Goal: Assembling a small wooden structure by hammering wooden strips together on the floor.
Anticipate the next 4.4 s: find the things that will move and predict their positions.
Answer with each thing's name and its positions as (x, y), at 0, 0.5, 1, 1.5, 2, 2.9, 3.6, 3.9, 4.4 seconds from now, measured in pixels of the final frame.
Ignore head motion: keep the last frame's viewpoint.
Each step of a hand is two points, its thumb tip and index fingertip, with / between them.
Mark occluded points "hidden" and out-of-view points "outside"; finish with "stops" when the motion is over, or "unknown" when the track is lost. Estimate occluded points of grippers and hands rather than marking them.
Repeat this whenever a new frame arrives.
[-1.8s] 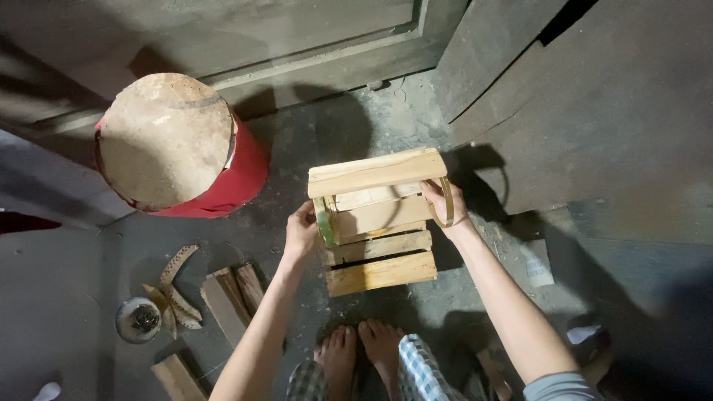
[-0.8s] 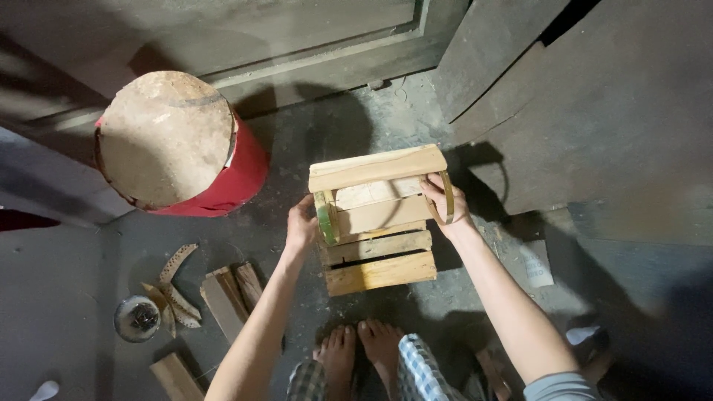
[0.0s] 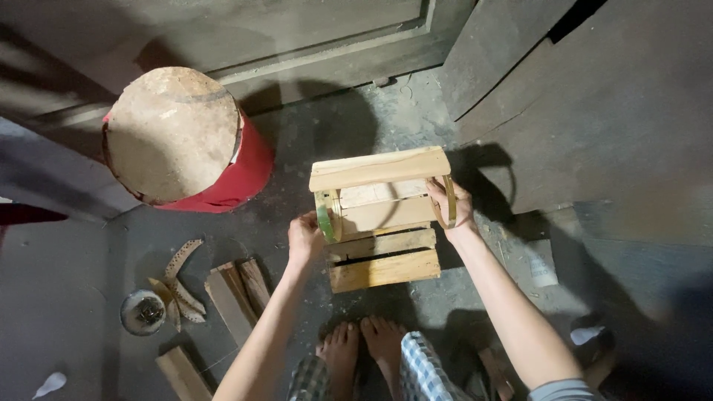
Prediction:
wooden slat structure with bamboo hoops: (382, 194) (378, 192) (388, 192) (369, 204) (365, 217) (360, 213) (357, 210) stops
left hand: (333, 218)/(333, 220) (337, 226)/(337, 220) (322, 218)/(322, 211) (320, 216)/(319, 216) (313, 225)/(312, 227) (317, 228)/(312, 230) (322, 224)/(315, 224) (318, 225)/(312, 224) (350, 289)/(357, 272)
right hand: (423, 187)/(434, 173) (427, 186)/(435, 173) (427, 187)/(435, 173) (411, 201)/(418, 188) (410, 208)/(416, 203) (405, 205)/(411, 201) (404, 211)/(411, 194) stops

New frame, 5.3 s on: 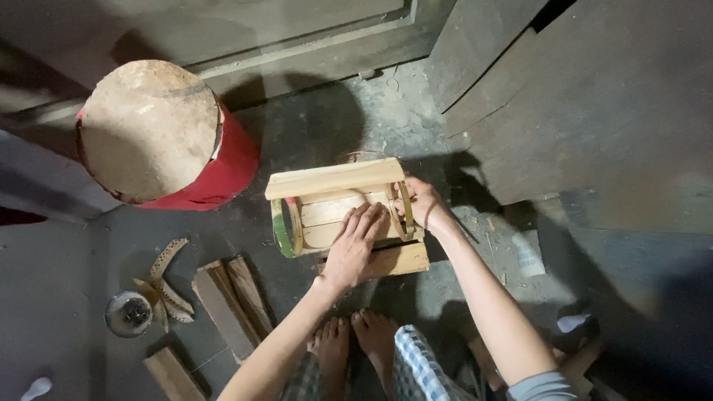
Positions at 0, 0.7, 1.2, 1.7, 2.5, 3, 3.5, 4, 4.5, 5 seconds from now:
claw hammer with wooden handle: (487, 366) (487, 366) (487, 366) (494, 335) (506, 286) (435, 219) (432, 219) (436, 217) (426, 218) (426, 219)
left hand: (381, 256)/(382, 214) (384, 254)/(390, 210) (388, 255)/(390, 211) (395, 244)/(395, 204) (397, 243)/(391, 204) (400, 250)/(392, 207) stops
right hand: (399, 203)/(400, 186) (399, 202)/(403, 188) (398, 198)/(401, 190) (422, 307)/(423, 299) (498, 302)/(493, 285) (438, 215)/(426, 222) (433, 226)/(429, 218) (440, 223)/(438, 222) (428, 217)/(424, 223) (426, 223)/(424, 222)

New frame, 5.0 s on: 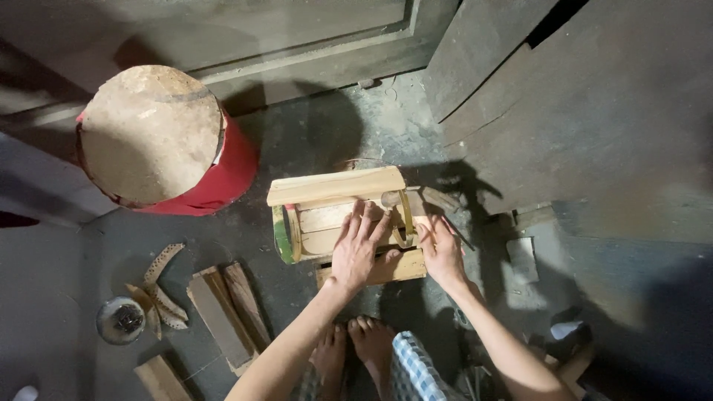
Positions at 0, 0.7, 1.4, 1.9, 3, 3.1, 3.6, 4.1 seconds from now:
right hand: (422, 230)/(420, 228) (423, 237)/(419, 225) (423, 230)/(418, 223) (423, 230)/(418, 225) (429, 224)/(420, 235) (432, 222)/(421, 234) (429, 222)/(423, 238) (435, 221)/(423, 233)

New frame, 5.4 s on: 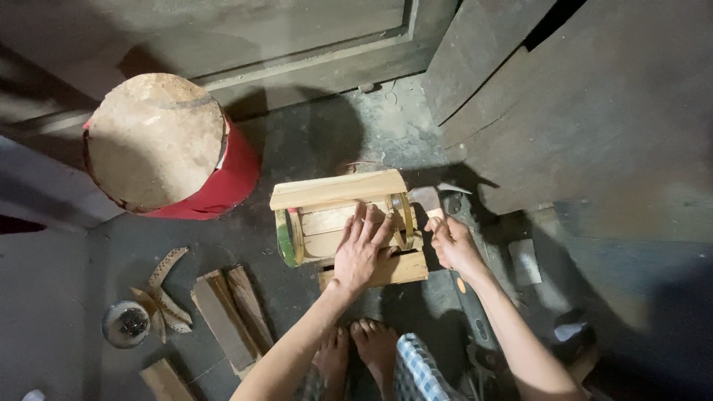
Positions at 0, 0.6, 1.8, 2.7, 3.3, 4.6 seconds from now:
claw hammer with wooden handle: (438, 224) (434, 222) (437, 223) (431, 232) (483, 296) (471, 319)
right hand: (436, 221)/(428, 230) (431, 218)/(431, 232) (435, 221)/(425, 231) (429, 232)/(425, 248) (482, 291)/(470, 307) (393, 211)/(389, 210)

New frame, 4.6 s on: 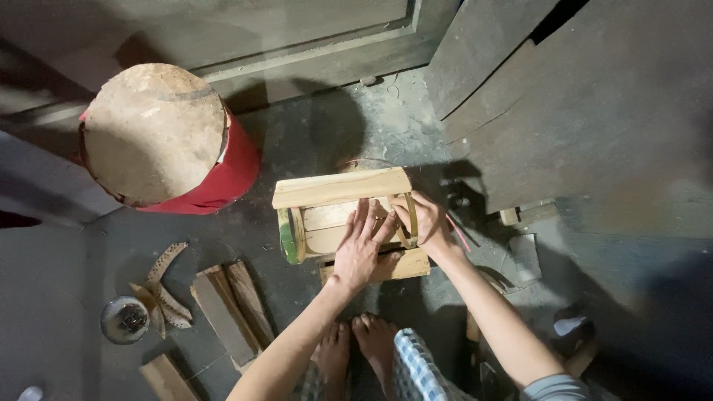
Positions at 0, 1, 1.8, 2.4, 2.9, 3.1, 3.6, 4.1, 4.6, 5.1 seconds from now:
claw hammer with wooden handle: (472, 317) (472, 317) (472, 317) (477, 309) (481, 308) (485, 270) (421, 244) (416, 240) stops
right hand: (395, 206)/(391, 206) (395, 207)/(389, 205) (396, 207)/(388, 205) (365, 344)/(361, 328) (477, 332)/(482, 326) (474, 299)/(479, 290) (420, 265)/(423, 237) (415, 259)/(416, 230) stops

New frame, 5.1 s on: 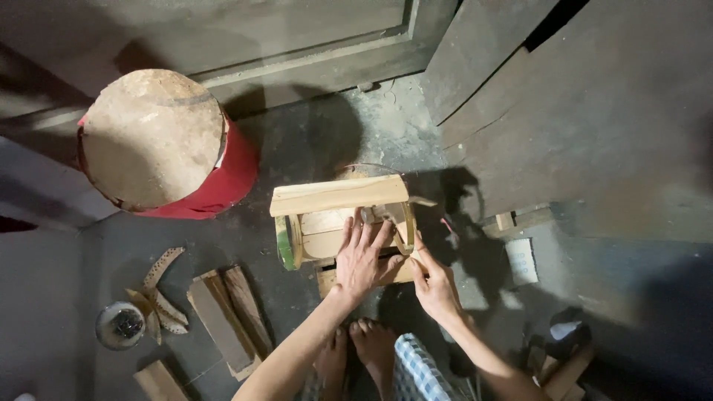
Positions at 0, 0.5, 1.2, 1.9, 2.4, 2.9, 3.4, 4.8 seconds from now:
claw hammer with wooden handle: (413, 245) (420, 246) (470, 296) (470, 329) stops
left hand: (404, 259)/(390, 219) (404, 259)/(391, 218) (402, 256)/(390, 214) (401, 260)/(392, 218) (399, 256)/(391, 216) (383, 243)/(390, 216) (381, 244)/(387, 215) (267, 238)/(286, 232)
right hand: (414, 264)/(414, 234) (416, 265)/(416, 235) (464, 319)/(475, 294) (403, 216)/(406, 198) (389, 199)/(393, 182) (387, 189)/(391, 175) (380, 188)/(387, 174) (386, 188)/(384, 171)

